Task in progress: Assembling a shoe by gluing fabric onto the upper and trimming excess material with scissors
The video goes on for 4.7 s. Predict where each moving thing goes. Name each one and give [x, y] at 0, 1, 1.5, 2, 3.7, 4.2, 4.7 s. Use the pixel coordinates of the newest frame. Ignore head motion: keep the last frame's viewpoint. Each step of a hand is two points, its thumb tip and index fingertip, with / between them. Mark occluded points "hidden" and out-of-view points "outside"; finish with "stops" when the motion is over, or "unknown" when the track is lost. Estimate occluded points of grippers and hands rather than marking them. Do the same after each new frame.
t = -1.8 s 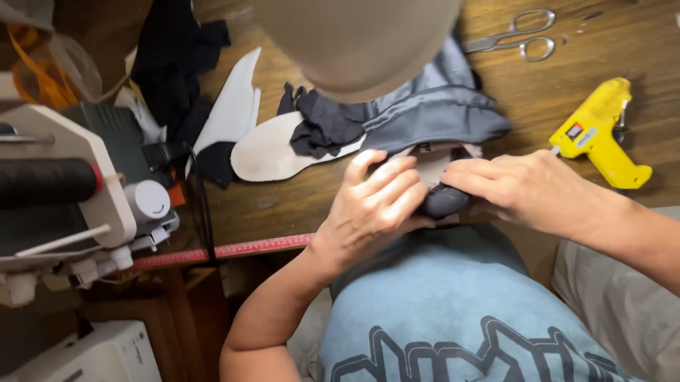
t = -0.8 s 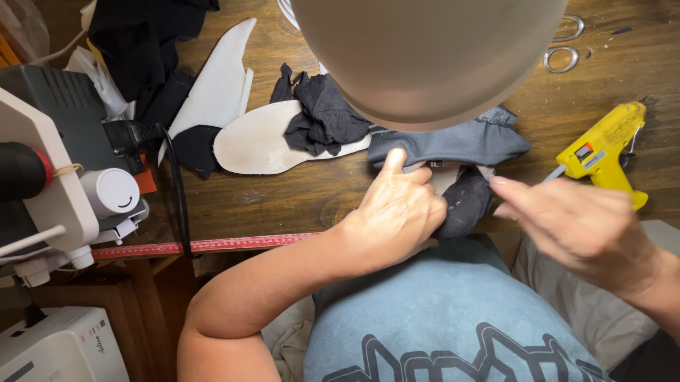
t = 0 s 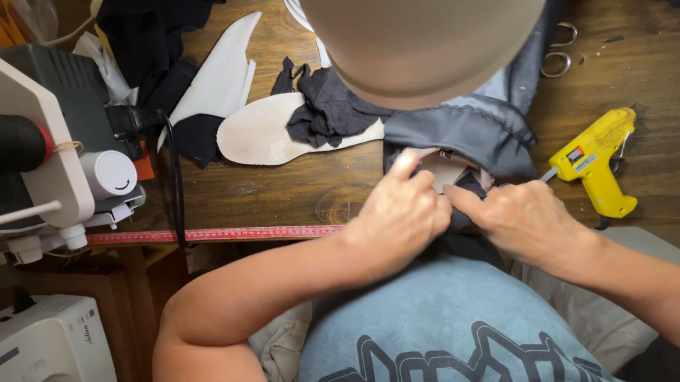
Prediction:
shoe covered in dark satin fabric: [459, 149] [460, 137] [480, 141] [439, 119] [444, 135] [437, 135] [435, 137]
yellow hot glue gun: [595, 155] [595, 155] [595, 155] [595, 155] [641, 148] [513, 181] [512, 189]
left hand: [433, 213]/[426, 215] [445, 231]/[436, 207] [458, 226]/[417, 202] [441, 198]/[413, 175] [421, 190]/[435, 187] [407, 200]/[410, 202] [407, 200]/[407, 202]
right hand: [491, 207]/[453, 190] [514, 174]/[489, 174] [501, 193]/[525, 157] [417, 171]/[438, 154] [600, 175]/[625, 162] [502, 203]/[503, 181] [491, 213]/[497, 211]

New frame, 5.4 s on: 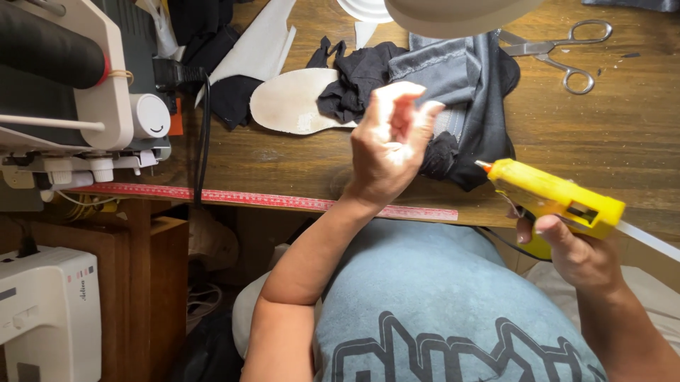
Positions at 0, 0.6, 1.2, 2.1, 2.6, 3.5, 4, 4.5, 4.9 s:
shoe covered in dark satin fabric: [461, 106] [463, 106] [466, 106] [487, 97] [471, 99] [465, 103] [529, 98] [530, 124] [518, 117]
yellow hot glue gun: [555, 202] [565, 205] [578, 206] [635, 208] [548, 156] [644, 181] [641, 200] [604, 162] [625, 155]
left hand: [438, 113]/[420, 104] [445, 134]/[415, 150] [469, 143]/[427, 157] [476, 167]/[441, 132] [446, 128]/[452, 125] [443, 170]/[425, 136] [552, 189]/[538, 144] [492, 184]/[507, 163] [500, 184]/[506, 157]
right hand: [541, 218]/[522, 197] [565, 231]/[532, 199] [596, 233]/[534, 206] [664, 233]/[590, 217] [537, 185]/[520, 159] [655, 195]/[597, 191] [669, 208]/[615, 202] [583, 203]/[652, 169] [514, 190]/[525, 167]

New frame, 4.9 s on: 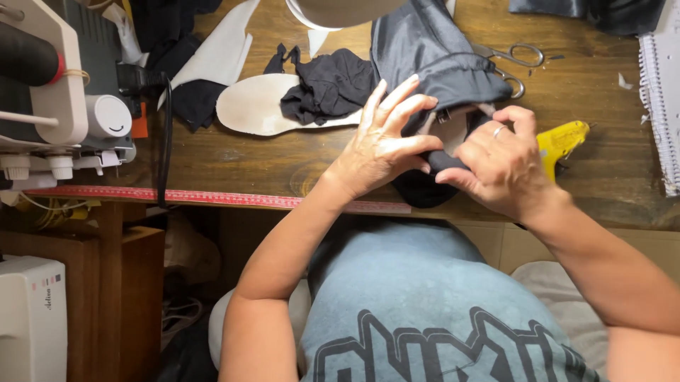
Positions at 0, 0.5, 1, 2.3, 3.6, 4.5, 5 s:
shoe covered in dark satin fabric: [444, 106] [434, 103] [430, 109] [440, 108] [436, 108] [443, 99] [454, 101]
metal scissors: [501, 59] [501, 59] [501, 59] hidden [525, 137] [475, 126] [489, 111]
left hand: [434, 170]/[439, 145] [399, 149]/[389, 137] [408, 138]/[400, 136] [401, 141]/[410, 137] [395, 141]/[390, 139] [393, 136]/[390, 138] [320, 106]/[316, 102]
right hand: [446, 175]/[459, 155] [463, 150]/[467, 123] [426, 158]/[448, 166] [520, 68]/[507, 59] [573, 206]/[525, 107] [510, 123]/[482, 116] [524, 155]/[485, 89]

